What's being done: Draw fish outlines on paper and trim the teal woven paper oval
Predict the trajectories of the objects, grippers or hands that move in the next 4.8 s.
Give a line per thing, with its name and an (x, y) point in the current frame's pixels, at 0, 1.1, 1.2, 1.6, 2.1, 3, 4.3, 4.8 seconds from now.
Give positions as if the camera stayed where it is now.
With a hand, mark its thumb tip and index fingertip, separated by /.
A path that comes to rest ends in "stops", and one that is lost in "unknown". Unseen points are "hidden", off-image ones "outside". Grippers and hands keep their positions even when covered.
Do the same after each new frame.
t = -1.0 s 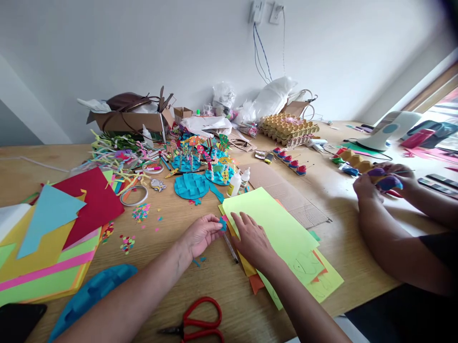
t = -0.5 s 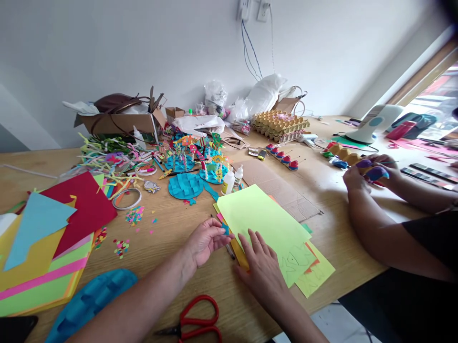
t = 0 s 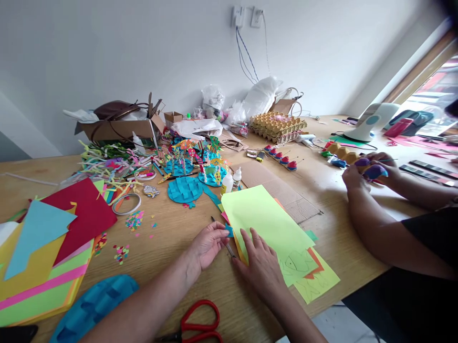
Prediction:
paper stack with lime green top sheet: (270, 230) (270, 226) (271, 226) (273, 224) (273, 225) (278, 243) (258, 235) (258, 235)
teal woven paper oval: (94, 308) (94, 308) (94, 308) (94, 308) (94, 308) (94, 308) outside (100, 333)
right hand: (238, 258)/(241, 232) (270, 227)/(258, 220) (269, 227)/(258, 222) (273, 226)/(262, 220) (272, 226)/(260, 220) (243, 251)/(241, 238) (133, 307)/(125, 298) (148, 288)/(145, 280)

